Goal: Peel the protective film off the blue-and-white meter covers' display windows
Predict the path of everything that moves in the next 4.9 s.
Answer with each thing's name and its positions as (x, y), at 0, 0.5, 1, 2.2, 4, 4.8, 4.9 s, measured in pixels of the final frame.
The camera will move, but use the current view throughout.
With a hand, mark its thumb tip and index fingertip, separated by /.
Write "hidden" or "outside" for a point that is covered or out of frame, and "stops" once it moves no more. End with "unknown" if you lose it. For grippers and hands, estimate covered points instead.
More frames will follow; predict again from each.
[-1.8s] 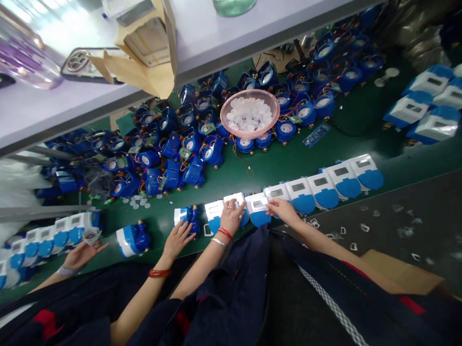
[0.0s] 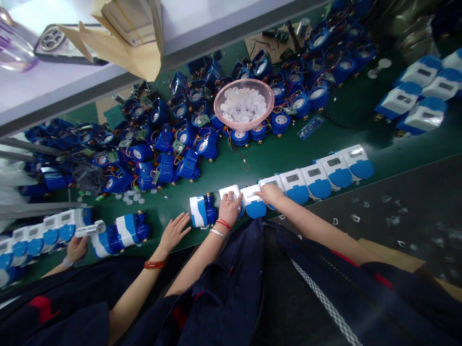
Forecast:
white window frame film: hidden hidden hidden (254, 208) (259, 277) (290, 197) (287, 192)
left hand: (240, 204)/(243, 194) (178, 224)/(182, 211) (242, 219)/(244, 209) (250, 210)/(252, 202) (261, 286)/(256, 269) (283, 192)/(281, 195) (277, 191)/(276, 189)
right hand: (255, 194)/(261, 197) (256, 200)/(245, 195) (254, 198)/(243, 193) (265, 209)/(251, 202) (256, 277)/(252, 272) (300, 195)/(299, 197) (297, 190)/(297, 192)

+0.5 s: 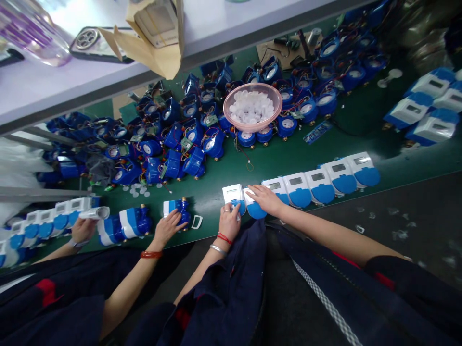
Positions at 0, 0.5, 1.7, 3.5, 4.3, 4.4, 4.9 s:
white window frame film: hidden hidden (255, 206) (256, 271) (292, 197) (289, 192) (277, 184)
left hand: (181, 216)/(185, 204) (243, 216)/(246, 208) (252, 208)/(254, 200) (259, 279)/(254, 264) (285, 192)/(283, 195) (280, 191)/(278, 190) (265, 193)/(267, 183)
right hand: (258, 199)/(247, 193) (256, 197)/(246, 192) (266, 207)/(254, 200) (254, 271)/(251, 266) (302, 196)/(301, 198) (300, 192)/(299, 194) (285, 184)/(286, 186)

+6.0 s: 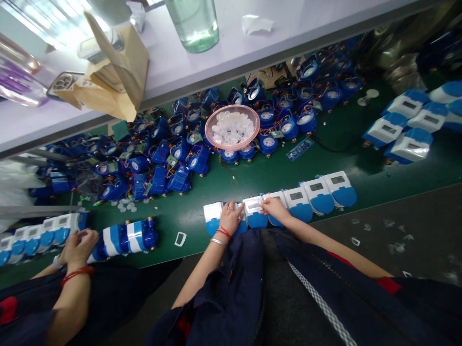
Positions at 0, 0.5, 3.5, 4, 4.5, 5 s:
white window frame film: hidden hidden (312, 208) (312, 212) (290, 216) (287, 213)
right hand: (260, 205)/(261, 208) (259, 205)/(261, 210) (324, 210)/(317, 205) (322, 209)/(315, 209) (341, 234)/(333, 228) (297, 211)/(297, 214)

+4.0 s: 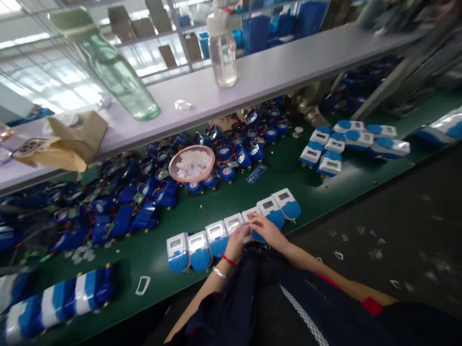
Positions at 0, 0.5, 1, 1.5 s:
white window frame film: (247, 228) (238, 236) (236, 233) (231, 223)
left hand: (248, 226)/(250, 223) (235, 234)/(234, 237) (229, 232)/(230, 232) (221, 233)/(222, 222)
right hand: (252, 224)/(250, 225) (283, 246)/(279, 241) (243, 230)/(245, 233) (239, 222)/(240, 224)

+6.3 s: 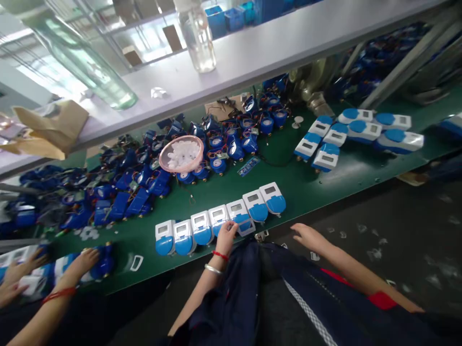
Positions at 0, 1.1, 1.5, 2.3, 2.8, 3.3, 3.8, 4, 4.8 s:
white window frame film: (245, 227) (236, 208) stops
white window frame film: hidden hidden hidden hidden hidden (235, 215) (224, 227) (216, 236) (236, 239)
left hand: (239, 224)/(237, 227) (224, 215)/(225, 204) (224, 214)/(225, 204) (224, 214)/(226, 204) (225, 214)/(226, 206) (234, 213)/(234, 208) (224, 223)/(226, 217) (213, 233)/(216, 227) (228, 235)/(229, 236)
right hand: (289, 233)/(285, 228) (239, 207)/(240, 208) (239, 207)/(240, 208) (239, 206)/(240, 209) (238, 210)/(245, 211) (243, 216)/(233, 208) (231, 230)/(222, 219) (221, 240)/(212, 229) (238, 236)/(237, 235)

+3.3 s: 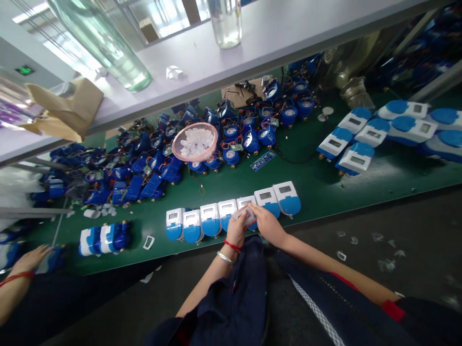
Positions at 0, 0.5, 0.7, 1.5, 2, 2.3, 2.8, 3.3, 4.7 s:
white window frame film: (247, 214) (235, 225) (226, 234) (247, 240) (272, 204) (272, 198) (269, 198) (270, 200) (273, 193)
left hand: (246, 212)/(247, 206) (235, 221)/(237, 215) (224, 231)/(226, 223) (240, 236)/(240, 235) (267, 199)/(264, 202) (266, 198)/(264, 200) (263, 196)/(259, 202) (264, 192)/(263, 200) (274, 198)/(270, 203)
right hand: (256, 216)/(245, 206) (242, 230)/(233, 216) (231, 239)/(223, 226) (250, 238)/(248, 236) (297, 214)/(293, 210) (280, 198)/(281, 201) (278, 195)/(276, 190) (270, 198)/(269, 190) (278, 190)/(275, 188)

